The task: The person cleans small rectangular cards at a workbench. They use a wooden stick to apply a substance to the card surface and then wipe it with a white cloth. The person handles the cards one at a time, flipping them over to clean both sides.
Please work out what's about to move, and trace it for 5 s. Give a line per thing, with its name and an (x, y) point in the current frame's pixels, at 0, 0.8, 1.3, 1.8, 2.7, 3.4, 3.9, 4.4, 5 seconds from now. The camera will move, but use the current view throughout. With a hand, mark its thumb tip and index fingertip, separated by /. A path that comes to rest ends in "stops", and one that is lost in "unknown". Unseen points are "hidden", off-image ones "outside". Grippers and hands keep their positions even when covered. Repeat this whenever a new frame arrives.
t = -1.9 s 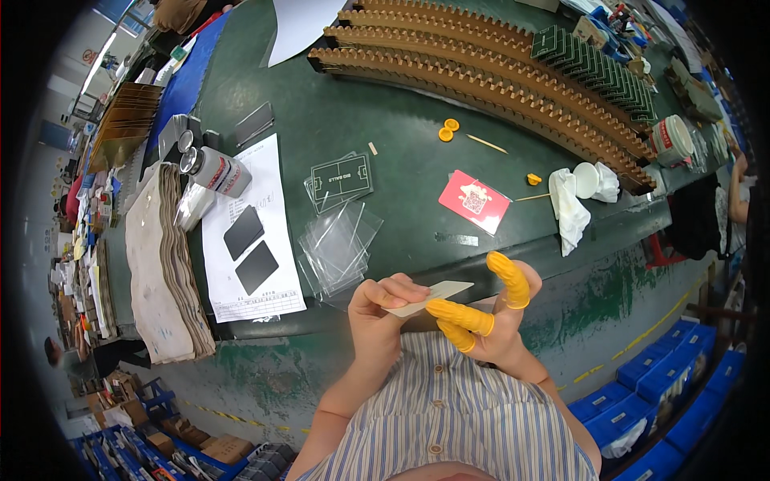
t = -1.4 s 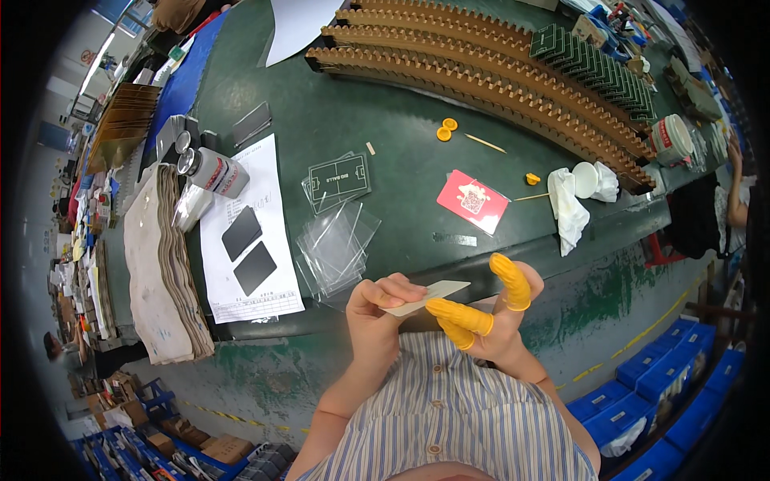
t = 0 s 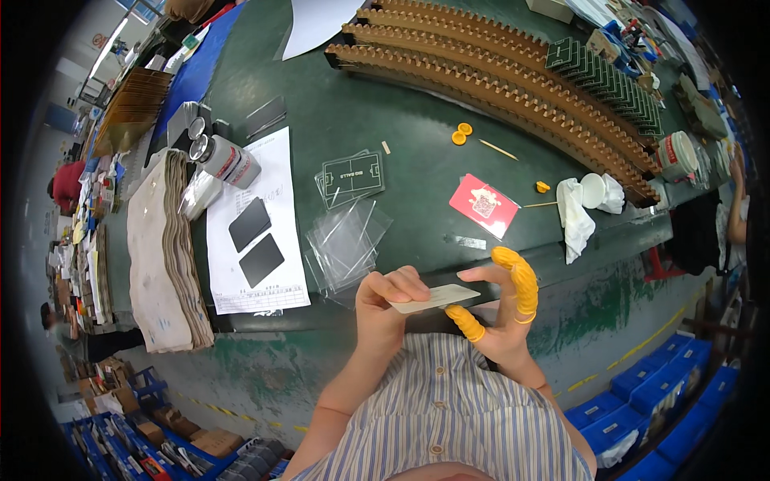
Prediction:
green soccer-field card with pale back: (434, 298) (429, 303) (428, 298) (435, 312) (456, 289) (437, 293) stops
left hand: (422, 305)/(398, 300) (436, 298)/(409, 247) (435, 300)/(410, 249) (442, 313)/(434, 263) (439, 302)/(432, 276) (431, 300)/(416, 283) (432, 295)/(417, 284) (429, 297)/(414, 287) (428, 299)/(415, 295)
right hand: (449, 312)/(500, 261) (449, 303)/(500, 237) (453, 303)/(497, 246) (443, 324)/(470, 268) (499, 272)/(537, 217) (478, 224)/(494, 192) (476, 223)/(492, 195) (479, 220)/(494, 194) (485, 217)/(500, 193)

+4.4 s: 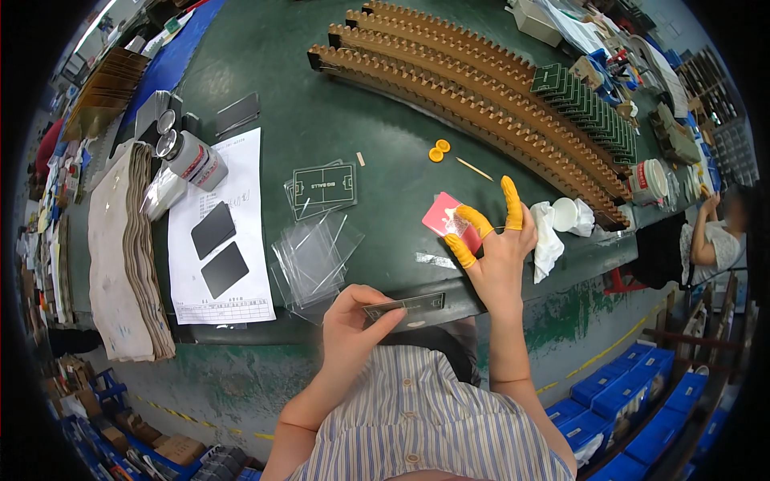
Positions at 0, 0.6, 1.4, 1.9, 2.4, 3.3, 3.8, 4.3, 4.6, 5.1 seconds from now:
left hand: (399, 315)/(385, 304) (399, 316)/(386, 313) (399, 318)/(383, 316) (400, 318)/(383, 318) (399, 317)/(383, 319) (393, 316)/(378, 314) (391, 311)/(376, 309) (392, 310)/(376, 309) (394, 314)/(379, 314) (403, 321)/(392, 322)
right hand: (451, 239)/(467, 213) (458, 236)/(474, 213) (444, 331)/(456, 310) (437, 333)/(447, 314) (438, 335)/(451, 311) (467, 246)/(489, 210) (451, 247)/(466, 215) (452, 245)/(467, 215) (482, 262)/(491, 234) (466, 320)/(458, 312)

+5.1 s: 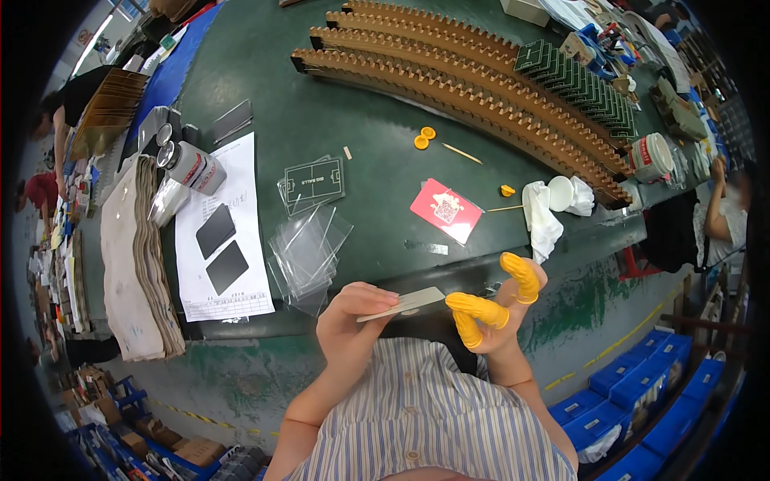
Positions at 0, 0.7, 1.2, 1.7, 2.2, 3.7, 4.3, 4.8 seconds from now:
green soccer-field card with pale back: (403, 303) (400, 304) (396, 303) (395, 304) (395, 304) (385, 303) (384, 303) (392, 304)
right hand: (459, 307)/(447, 298) (454, 307)/(442, 299) (450, 304)/(439, 297) (450, 304)/(438, 299) (446, 306)/(434, 300) (432, 315)/(423, 306) (433, 311)/(424, 300) (442, 305)/(431, 300)

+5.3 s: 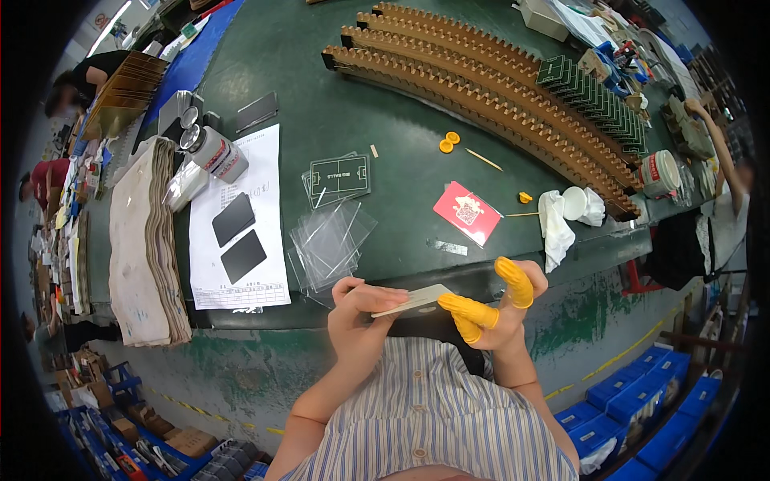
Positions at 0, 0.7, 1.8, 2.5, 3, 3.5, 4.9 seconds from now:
green soccer-field card with pale back: (413, 299) (413, 299) (405, 286) (415, 286) (413, 283) (418, 280) (424, 272)
left hand: (401, 304)/(390, 309) (403, 302)/(389, 306) (399, 286)/(379, 285) (410, 286)/(390, 280) (410, 282)/(389, 277) (416, 280)/(393, 273) (419, 271)/(397, 266)
right hand: (455, 307)/(445, 301) (454, 306)/(444, 300) (471, 299)/(485, 268) (435, 314)/(451, 282) (464, 300)/(504, 258) (469, 330)/(486, 294) (545, 234)/(591, 209)

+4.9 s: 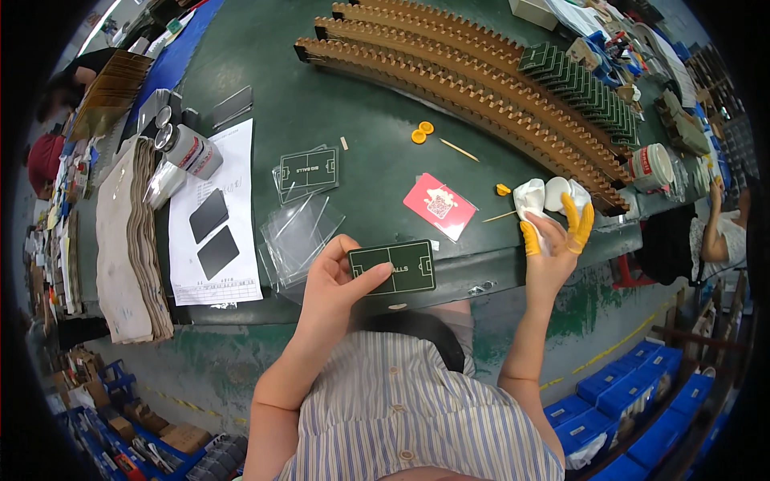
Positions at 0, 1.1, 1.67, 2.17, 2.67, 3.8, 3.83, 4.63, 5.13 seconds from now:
green soccer-field card with pale back: (392, 268) (410, 285) (415, 289) (413, 287) (401, 288) (401, 303) stops
left hand: (387, 267)/(364, 261) (407, 290)/(393, 284) (408, 299)/(404, 298) (402, 302)/(404, 293) (394, 301)/(398, 294) (408, 304)/(407, 303) (409, 304)/(407, 303) (406, 309)/(405, 303) (402, 309)/(402, 304)
right hand: (528, 229)/(577, 204) (551, 278)/(574, 238) (452, 331)/(463, 310) (412, 328)/(412, 308) (420, 318)/(443, 283) (438, 307)/(490, 275) (439, 308)/(491, 276) (450, 300)/(452, 292) (439, 312)/(443, 298)

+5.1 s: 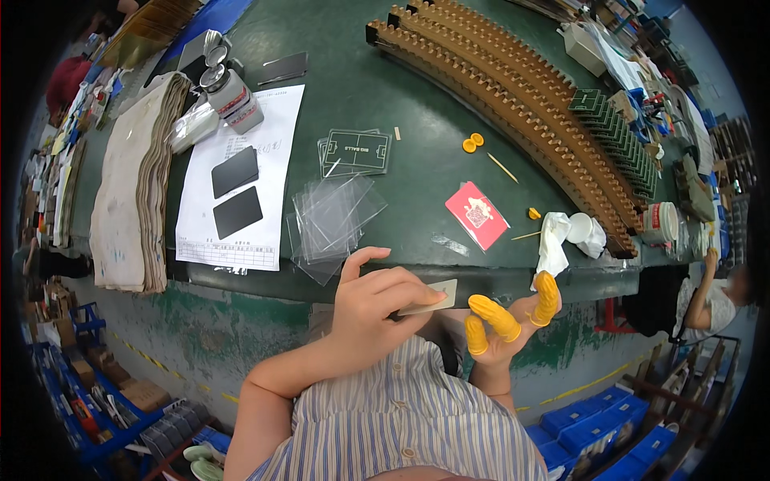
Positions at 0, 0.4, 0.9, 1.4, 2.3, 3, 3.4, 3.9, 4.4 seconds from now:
green soccer-field card with pale back: (426, 298) (427, 296) (431, 292) (434, 292) (428, 289) (427, 287) (426, 281) (430, 279) (423, 275)
left hand: (428, 306)/(432, 301) (421, 304)/(427, 302) (418, 302)/(425, 298) (418, 299)/(425, 298) (409, 297)/(412, 300) (414, 298)/(406, 299) (414, 292)/(402, 294) (416, 289)/(405, 290) (409, 282)/(397, 285)
right hand: (461, 315)/(469, 302) (445, 319)/(445, 307) (437, 317)/(435, 303) (439, 315)/(436, 301) (411, 324)/(445, 288) (430, 312)/(433, 298) (417, 317)/(416, 300) (416, 312)/(415, 296) (428, 303)/(434, 281)

